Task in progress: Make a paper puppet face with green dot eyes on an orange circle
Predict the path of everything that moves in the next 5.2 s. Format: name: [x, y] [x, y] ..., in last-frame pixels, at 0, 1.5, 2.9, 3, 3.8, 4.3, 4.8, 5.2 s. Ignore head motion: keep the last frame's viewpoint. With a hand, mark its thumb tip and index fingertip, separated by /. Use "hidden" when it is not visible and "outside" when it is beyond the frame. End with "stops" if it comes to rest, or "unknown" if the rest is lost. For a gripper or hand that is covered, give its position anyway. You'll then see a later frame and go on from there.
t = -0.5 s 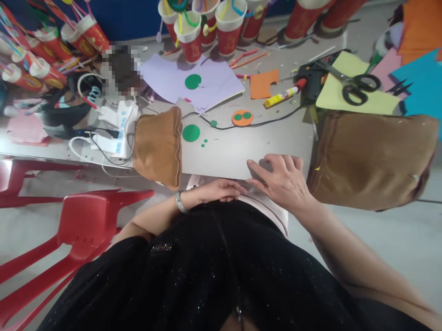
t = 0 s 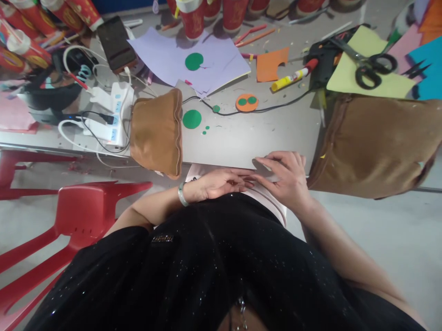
tiny pale paper dot: hidden [265, 143] [263, 149] [263, 149] [261, 153] [262, 157] [257, 150] [253, 140]
left hand: [245, 183]/[257, 174] [253, 148]/[256, 142] [245, 174]/[236, 153] [245, 171]/[235, 152] [239, 169]/[243, 165] [236, 170]/[243, 171] [251, 143]/[243, 156] [251, 136]/[249, 143]
right hand: [251, 174]/[252, 160] [269, 147]/[262, 145] [263, 153]/[258, 149] [263, 154]/[257, 149] [261, 157]/[257, 152] [260, 159]/[257, 155] [257, 153]/[255, 151] [253, 140]/[253, 138]

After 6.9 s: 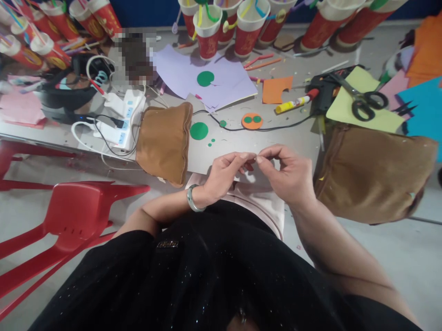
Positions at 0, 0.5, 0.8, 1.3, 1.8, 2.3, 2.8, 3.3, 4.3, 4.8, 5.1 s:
tiny pale paper dot: [256, 157] [260, 114] [253, 118] [251, 122] [250, 122] [249, 122] [249, 121] hidden hidden hidden hidden
left hand: [249, 152]/[255, 161] [250, 162]/[248, 143] [249, 162]/[249, 127] [249, 160]/[247, 129] [252, 158]/[248, 130] [251, 157]/[248, 131] [251, 157]/[248, 130] [249, 158]/[248, 128] [244, 117]/[242, 121] [236, 117]/[246, 112] [236, 118]/[246, 111]
right hand: [258, 158]/[257, 160] [254, 115]/[263, 117] [247, 120]/[254, 120] [247, 122]/[254, 123] [249, 123]/[254, 123] [245, 123]/[253, 122] [241, 122]/[250, 118] [250, 110]/[255, 108] [266, 140]/[262, 142] [265, 140]/[261, 144] [256, 135]/[255, 133]

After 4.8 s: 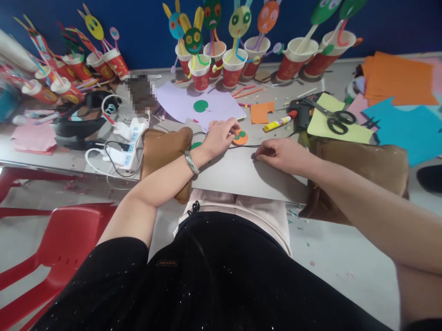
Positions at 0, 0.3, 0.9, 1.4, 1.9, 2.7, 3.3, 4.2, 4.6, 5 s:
left hand: [230, 136]/[239, 132] [230, 137]/[239, 131] [243, 177]/[238, 182] [239, 173]/[241, 175] [253, 147]/[256, 146] [251, 142]/[250, 146] [257, 151]/[256, 156] [254, 149]/[252, 153] [245, 147]/[256, 149] [255, 150]/[257, 151]
right hand: [258, 155]/[255, 159] [250, 151]/[249, 149] [254, 157]/[251, 161] [250, 158]/[253, 164] [254, 139]/[258, 145] [258, 135]/[259, 141] [277, 154]/[272, 157] [282, 155]/[278, 160] [283, 158]/[280, 160] [281, 159]/[278, 162]

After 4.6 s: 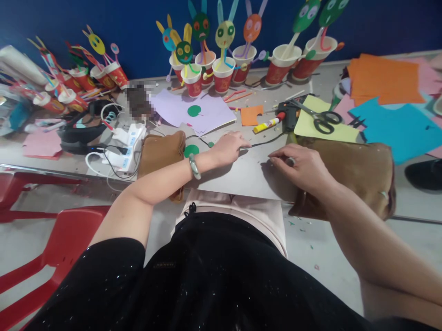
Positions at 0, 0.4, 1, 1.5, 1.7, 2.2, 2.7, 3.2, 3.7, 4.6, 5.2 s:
tiny pale paper dot: hidden hidden hidden [251, 165] [251, 152] [248, 153] [251, 154] [249, 169] [252, 160] [252, 161] [252, 167]
left hand: [236, 148]/[247, 151] [246, 151]/[248, 152] [249, 143]/[248, 149] [254, 150]/[245, 152] [267, 199]/[251, 198] [254, 226]/[253, 221] [256, 220]/[258, 218] [252, 221]/[256, 217] [253, 225]/[256, 223] [255, 224]/[257, 224] [255, 216]/[259, 208]
right hand: [271, 158]/[269, 161] [269, 160]/[267, 162] [270, 160]/[266, 164] [259, 155]/[258, 158] [256, 155]/[248, 154] [260, 161]/[246, 158] [256, 160]/[248, 156] [263, 171]/[248, 168] [261, 163]/[248, 161] [262, 165]/[251, 163] [264, 175]/[250, 172]

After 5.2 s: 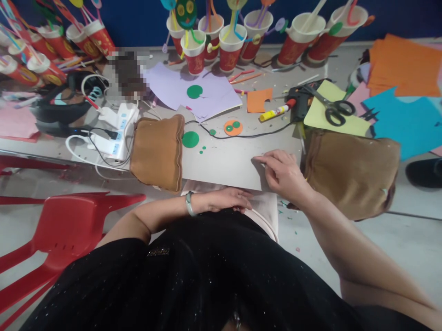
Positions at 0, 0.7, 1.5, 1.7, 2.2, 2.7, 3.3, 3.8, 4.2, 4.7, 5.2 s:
tiny pale paper dot: [255, 158] [254, 172] [253, 182] [253, 185] [253, 191] [259, 160] [239, 142] [238, 141] [238, 140] [236, 139] [239, 145]
left hand: [254, 208]/[257, 200] [253, 204]/[256, 200] [251, 203]/[255, 201] [252, 203]/[256, 201] [251, 210]/[259, 203] [246, 172]/[250, 167] [238, 147]/[240, 137] [237, 144]/[238, 141] [239, 142]/[237, 141] [234, 140]/[236, 140] [239, 143]/[233, 149]
right hand: [267, 167]/[252, 163] [267, 175]/[250, 171] [251, 190]/[250, 184] [254, 188]/[250, 186] [254, 190]/[252, 193] [260, 155]/[264, 162] [239, 140]/[240, 143] [235, 138]/[238, 148] [237, 137]/[238, 150] [238, 140]/[234, 145] [239, 150]/[239, 143]

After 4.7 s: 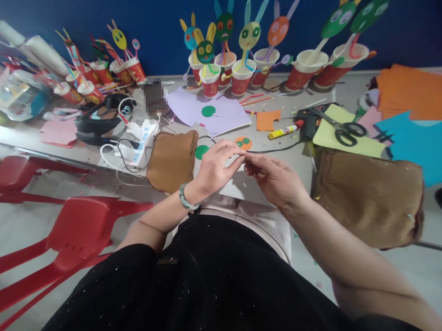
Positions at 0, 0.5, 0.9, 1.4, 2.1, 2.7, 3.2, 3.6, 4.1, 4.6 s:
tiny pale paper dot: [245, 154] [248, 160] [251, 164] [253, 163] [252, 164] [251, 163] [249, 167] stops
left hand: [243, 155]/[246, 156] [248, 158]/[242, 163] [253, 160]/[247, 164] [255, 161]/[249, 163] [256, 161]/[250, 164] [254, 163]/[250, 167] [248, 165]/[245, 169] stops
right hand: [247, 156]/[243, 160] [248, 164]/[248, 158] [249, 165]/[251, 165] [253, 164]/[253, 165] [250, 161]/[252, 166] [250, 159]/[254, 168] [245, 164]/[250, 168] [247, 164]/[250, 166] stops

